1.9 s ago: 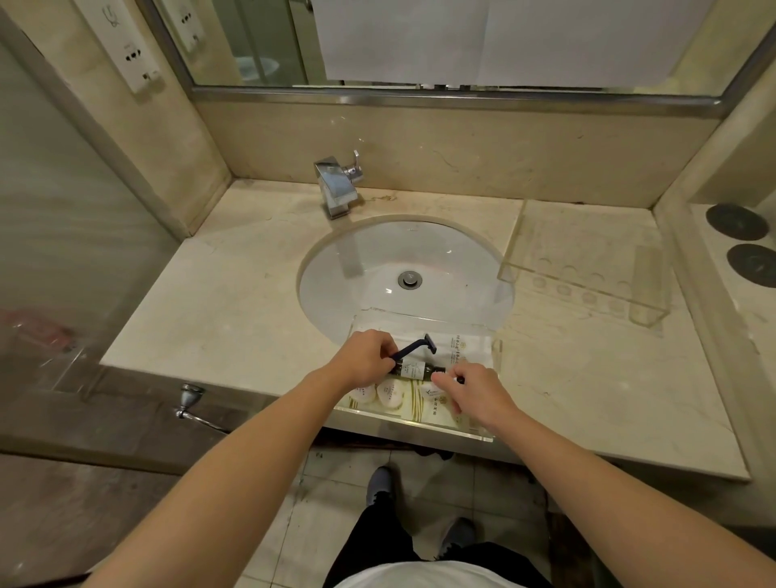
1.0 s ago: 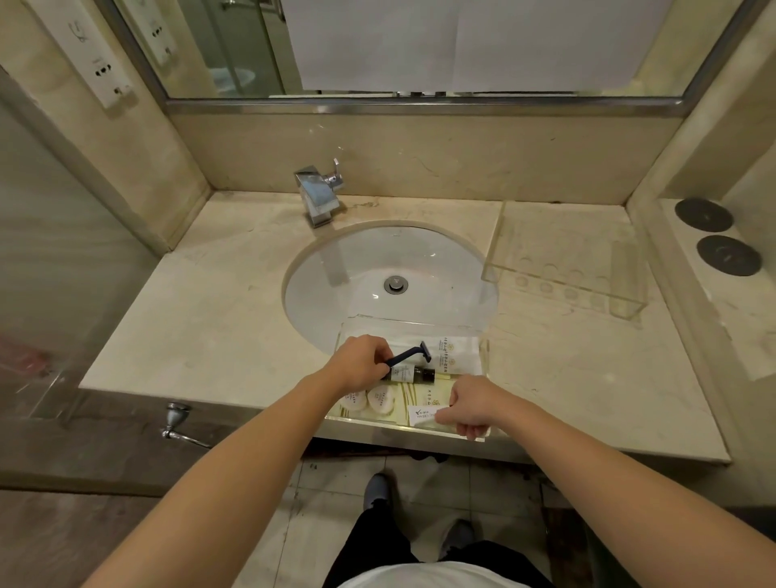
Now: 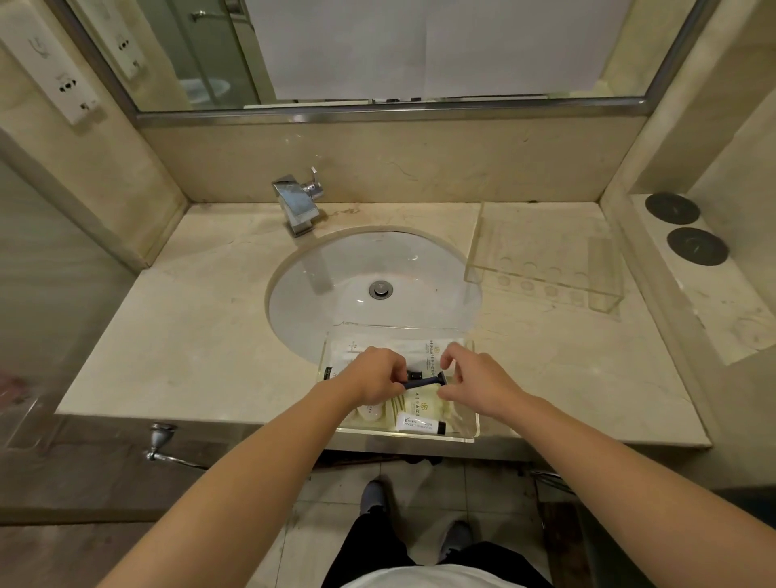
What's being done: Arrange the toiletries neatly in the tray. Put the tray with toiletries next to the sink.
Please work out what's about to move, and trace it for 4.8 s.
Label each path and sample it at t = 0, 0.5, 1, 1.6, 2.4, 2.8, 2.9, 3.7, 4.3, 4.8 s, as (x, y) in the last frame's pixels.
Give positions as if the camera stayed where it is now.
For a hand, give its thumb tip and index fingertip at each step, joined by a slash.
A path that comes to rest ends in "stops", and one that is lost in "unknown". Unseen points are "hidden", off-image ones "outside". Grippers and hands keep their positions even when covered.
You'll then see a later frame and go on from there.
dark blue disposable razor: (424, 382) (424, 401) (424, 403) (432, 406) (424, 366) (468, 358) (485, 359) (568, 369) (560, 350) (566, 341)
small white tube with black cap: (421, 424) (421, 424) (421, 424) (421, 426) (413, 384) (457, 376) (473, 378) (553, 386) (548, 367) (554, 358)
clear acrylic toiletry tray: (399, 382) (399, 382) (399, 382) (397, 384) (391, 344) (435, 334) (451, 335) (532, 343) (522, 329) (529, 321)
left hand: (400, 384)/(404, 381) (408, 383)/(402, 379) (331, 342)/(327, 333) (319, 357)/(321, 363) (317, 315)/(318, 324) (365, 298)/(368, 311) (381, 300)/(384, 311) (469, 297)/(474, 308) (459, 290)/(463, 302) (471, 280)/(478, 286)
right hand: (439, 391)/(445, 372) (448, 394)/(446, 394) (437, 403)/(444, 399) (474, 362)/(482, 355) (471, 327)/(467, 341) (519, 330)/(512, 339) (536, 329)/(529, 341) (624, 347)/(612, 359) (609, 327)/(593, 332) (614, 327)/(604, 340)

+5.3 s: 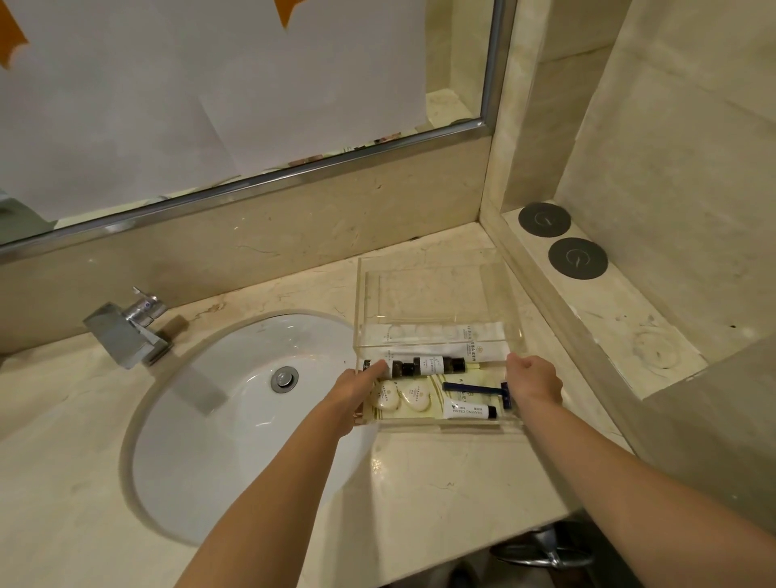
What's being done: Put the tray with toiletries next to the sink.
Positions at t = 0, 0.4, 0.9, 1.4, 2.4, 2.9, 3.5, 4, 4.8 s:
dark blue disposable razor: (477, 389) (476, 383) (472, 374) (469, 364) (469, 347) (470, 339) (469, 331) (481, 313) (478, 281)
small white tube with black cap: (469, 411) (469, 403) (468, 395) (467, 385) (465, 362) (456, 358) (457, 351) (474, 334) (477, 302)
clear acrylic toiletry tray: (438, 375) (438, 367) (437, 359) (436, 349) (436, 328) (436, 327) (436, 319) (443, 309) (442, 278)
clear acrylic case with round holes: (436, 302) (436, 302) (436, 302) (436, 302) (436, 307) (438, 310) (438, 307) (447, 298) (448, 273)
left hand: (391, 367)/(378, 382) (388, 362)/(385, 380) (388, 351)/(379, 371) (386, 349)/(372, 360) (386, 355)/(365, 342) (389, 352)/(367, 341) (388, 351)/(365, 336) (398, 343)/(394, 335) (401, 303)/(405, 294)
right hand: (519, 355)/(512, 376) (501, 350)/(507, 364) (485, 357)/(504, 364) (483, 347)/(505, 361) (488, 344)/(510, 344) (461, 349)/(516, 349) (460, 329)/(516, 336) (482, 321)/(531, 327) (468, 299)/(502, 309)

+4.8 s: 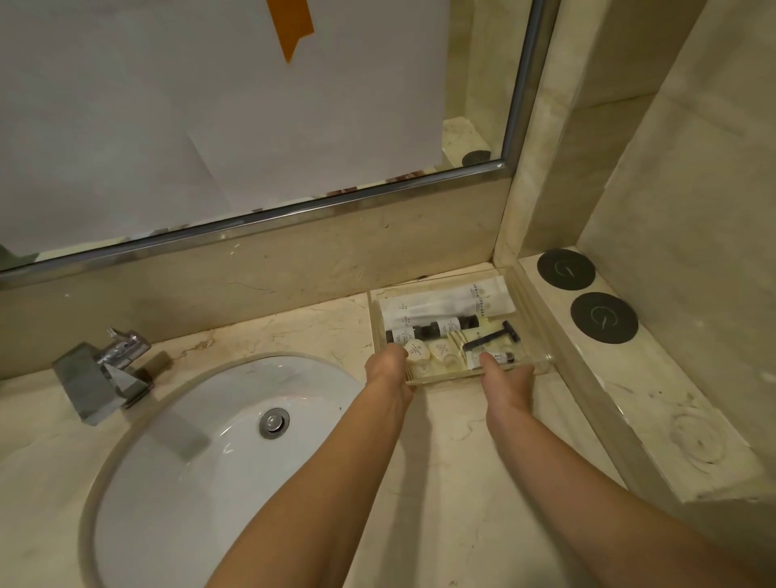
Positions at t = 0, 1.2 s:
dark blue disposable razor: (491, 337) (486, 307)
small white tube with black cap: (490, 360) (491, 327)
clear acrylic toiletry tray: (451, 330) (446, 305)
clear acrylic case with round holes: (457, 323) (450, 299)
left hand: (405, 359)/(409, 347) (402, 312)/(420, 318)
right hand: (479, 355)/(515, 364) (463, 338)/(487, 332)

